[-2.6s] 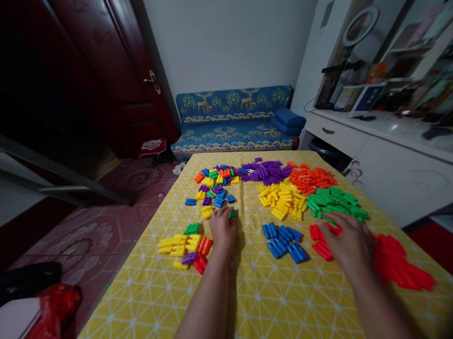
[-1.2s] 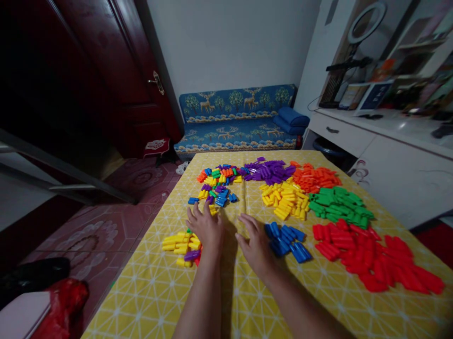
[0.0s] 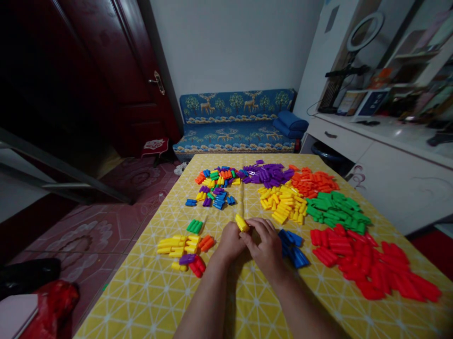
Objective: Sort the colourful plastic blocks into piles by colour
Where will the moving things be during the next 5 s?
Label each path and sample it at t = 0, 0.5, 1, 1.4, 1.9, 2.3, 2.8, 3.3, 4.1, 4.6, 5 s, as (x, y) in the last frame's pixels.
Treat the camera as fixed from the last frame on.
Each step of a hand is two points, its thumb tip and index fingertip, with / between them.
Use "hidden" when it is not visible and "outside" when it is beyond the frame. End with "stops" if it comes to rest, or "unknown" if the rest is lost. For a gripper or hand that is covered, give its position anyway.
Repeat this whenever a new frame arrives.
yellow plastic block: (241, 222) (284, 188) hidden hidden hidden hidden hidden hidden hidden hidden hidden
green plastic block: (195, 226) (195, 226) (195, 226) (195, 226) (199, 221) (203, 215) (207, 209) (210, 204) stops
orange plastic block: (207, 244) (207, 244) (207, 244) (212, 243) (218, 241) (231, 226) (228, 226) stops
red plastic block: (197, 266) (197, 266) (197, 266) (197, 266) (208, 250) (225, 231) (221, 237) stops
purple plastic block: (188, 259) (188, 259) (188, 259) (188, 259) (201, 251) (202, 251) (204, 251) (208, 250) stops
yellow plastic block: (192, 244) (192, 244) (192, 244) (192, 244) (206, 236) hidden hidden hidden hidden hidden hidden
yellow plastic block: (178, 248) (178, 248) (178, 248) (178, 248) (194, 230) hidden hidden hidden hidden hidden hidden
blue plastic block: (219, 202) (219, 202) (219, 202) (219, 202) (219, 202) (226, 207) (235, 214) (245, 222) (274, 236) hidden hidden
blue plastic block: (222, 196) (222, 196) (222, 196) (222, 196) (222, 196) hidden hidden hidden (239, 233) (249, 240) (258, 242)
left hand: (249, 234)/(250, 239) (241, 218)/(241, 228) (239, 218)/(241, 226) (226, 224)/(226, 218) (215, 252)/(203, 224) (232, 208)/(227, 197) (229, 208)/(233, 202) (241, 225)/(244, 221) (239, 222)/(243, 222) (246, 225)/(248, 224) (247, 228)/(252, 228)
right hand: (245, 230)/(245, 223) (285, 190)/(288, 186) (249, 227)/(245, 215) (243, 242)/(235, 221) (234, 238)/(234, 223) (238, 237)/(236, 223) (240, 238)/(236, 224) (248, 227)/(248, 216) (272, 234)/(268, 229) (250, 242)/(245, 231) (260, 235)/(257, 234)

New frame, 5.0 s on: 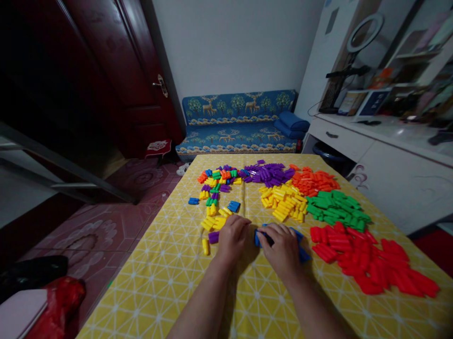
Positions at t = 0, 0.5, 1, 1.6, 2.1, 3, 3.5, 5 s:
orange plastic block: (229, 222) (229, 222) (229, 222) (229, 222) (229, 222) (229, 222) (229, 222) (217, 216)
yellow plastic block: hidden hidden hidden (219, 214) (219, 214) (213, 214) (209, 214) (260, 203)
blue plastic block: (234, 206) (234, 206) (235, 209) (250, 218) (265, 230) hidden hidden hidden
left hand: (248, 224)/(253, 224) (244, 221)/(242, 209) (233, 216)/(236, 216) (247, 222)/(248, 218) (258, 232)/(264, 229) (227, 225)/(228, 211) (214, 211)/(215, 206) (216, 219)/(216, 208)
right hand: (261, 232)/(258, 231) (250, 240)/(246, 236) (254, 236)/(259, 244) (259, 231)/(261, 216) (271, 226)/(264, 224) (236, 244)/(231, 234) (238, 242)/(234, 234) (226, 252)/(218, 245)

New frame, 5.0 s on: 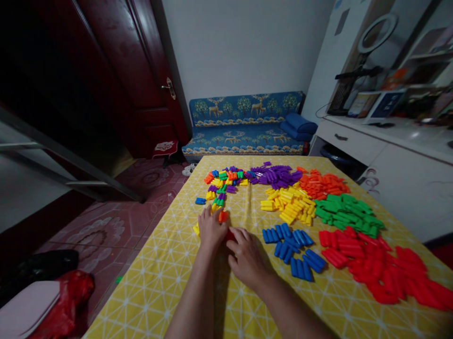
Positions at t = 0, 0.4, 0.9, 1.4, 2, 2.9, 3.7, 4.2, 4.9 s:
orange plastic block: (224, 217) (223, 215) (237, 213) (245, 218) (248, 218) (281, 209) hidden hidden hidden
red plastic block: (230, 235) (238, 225) (248, 216) (265, 214) (374, 244) hidden hidden hidden hidden
yellow plastic block: (217, 225) (217, 225) (217, 225) (217, 225) (217, 225) (217, 225) (217, 225) (232, 224) (253, 222)
yellow plastic block: hidden hidden (215, 210) (215, 210) (215, 210) (215, 210) (215, 210) (221, 212) (224, 218)
left hand: (223, 219)/(223, 208) (227, 219)/(220, 210) (237, 214)/(241, 216) (244, 217)/(244, 230) (246, 217)/(245, 231) (257, 234)/(261, 230) (239, 224)/(245, 220) (223, 217)/(223, 210) (243, 218)/(248, 219)
right hand: (233, 253)/(225, 245) (237, 242)/(231, 226) (244, 230)/(244, 219) (265, 225)/(263, 218) (368, 242)/(373, 241) (283, 207)/(281, 202) (251, 226)/(250, 221) (245, 231)/(240, 231) (251, 225)/(250, 216)

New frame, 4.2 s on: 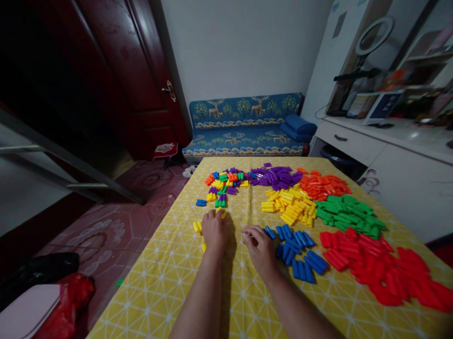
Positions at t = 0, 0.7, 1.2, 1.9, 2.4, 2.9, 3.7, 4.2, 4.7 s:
purple plastic block: (215, 239) (215, 239) (215, 239) (215, 239) (226, 238) (233, 231) (243, 226) (264, 225) (241, 230)
yellow plastic block: (230, 227) (253, 224) (266, 197) hidden hidden hidden hidden hidden hidden
yellow plastic block: (198, 227) (198, 227) (198, 227) (211, 223) (220, 221) (222, 222) (228, 222) (230, 217) (218, 218)
yellow plastic block: (222, 214) (225, 220) (230, 227) stops
left hand: (224, 219)/(224, 211) (244, 220)/(249, 220) (228, 215)/(230, 216) (209, 213)/(212, 210) (214, 211)/(221, 208) (214, 219)/(209, 215) (224, 212)/(227, 222) (231, 213)/(230, 213) (217, 213)/(218, 209)
right hand: (246, 233)/(241, 233) (252, 226)/(251, 217) (267, 196)/(266, 191) (228, 250)/(219, 225) (230, 242)/(225, 232) (234, 232)/(231, 225) (242, 228)/(243, 217) (263, 224)/(262, 215) (242, 228)/(238, 222)

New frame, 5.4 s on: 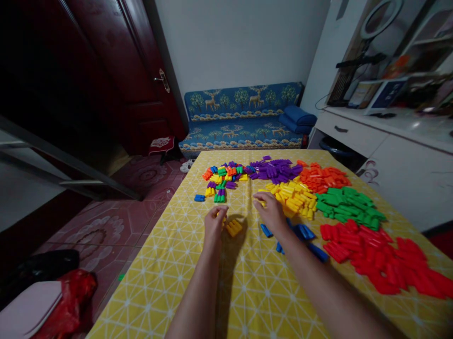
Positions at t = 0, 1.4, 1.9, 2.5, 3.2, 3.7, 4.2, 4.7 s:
green plastic block: (220, 199) (220, 199) (220, 199) (226, 200) (229, 207) (232, 213) (245, 218) (255, 217)
yellow plastic block: (222, 214) (253, 198) hidden hidden hidden hidden hidden hidden
yellow plastic block: (234, 227) (260, 203) hidden hidden hidden hidden hidden hidden
purple plastic block: (221, 193) (221, 193) (221, 193) (226, 193) (255, 216) (257, 209) (247, 209) (237, 208)
left hand: (229, 207)/(228, 209) (249, 192)/(251, 189) (224, 197)/(219, 187) (227, 205)/(225, 202) (249, 217)/(253, 212) (221, 206)/(226, 203) (238, 208)/(245, 209) (235, 211)/(240, 206)
right hand: (257, 200)/(254, 195) (264, 214)/(267, 205) (262, 215)/(264, 206) (261, 216)/(262, 207) (252, 217)/(252, 207) (254, 218)/(254, 203) (247, 225)/(244, 209) (254, 221)/(254, 214)

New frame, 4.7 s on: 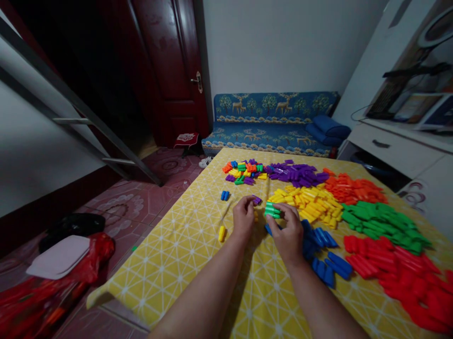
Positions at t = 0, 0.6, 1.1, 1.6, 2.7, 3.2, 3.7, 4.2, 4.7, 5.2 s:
green plastic block: (273, 210) (285, 206) (389, 216) hidden hidden hidden hidden hidden hidden hidden
blue plastic block: (225, 196) (225, 196) (225, 196) (225, 196) (240, 197) (241, 199) (261, 206) (280, 213) hidden hidden
left hand: (252, 202)/(258, 199) (260, 215)/(265, 209) (257, 210)/(262, 206) (242, 201)/(248, 193) (242, 203)/(245, 201) (240, 202)/(245, 198) (255, 201)/(259, 197) (252, 203)/(258, 200) (251, 203)/(257, 200) (249, 203)/(252, 197)
right hand: (271, 214)/(272, 207) (287, 210)/(289, 203) (374, 206)/(377, 208) (258, 231)/(254, 232) (272, 203)/(275, 195) (255, 212)/(250, 203) (260, 210)/(256, 198) (278, 215)/(278, 210) (284, 216)/(281, 216) (256, 203)/(253, 203)

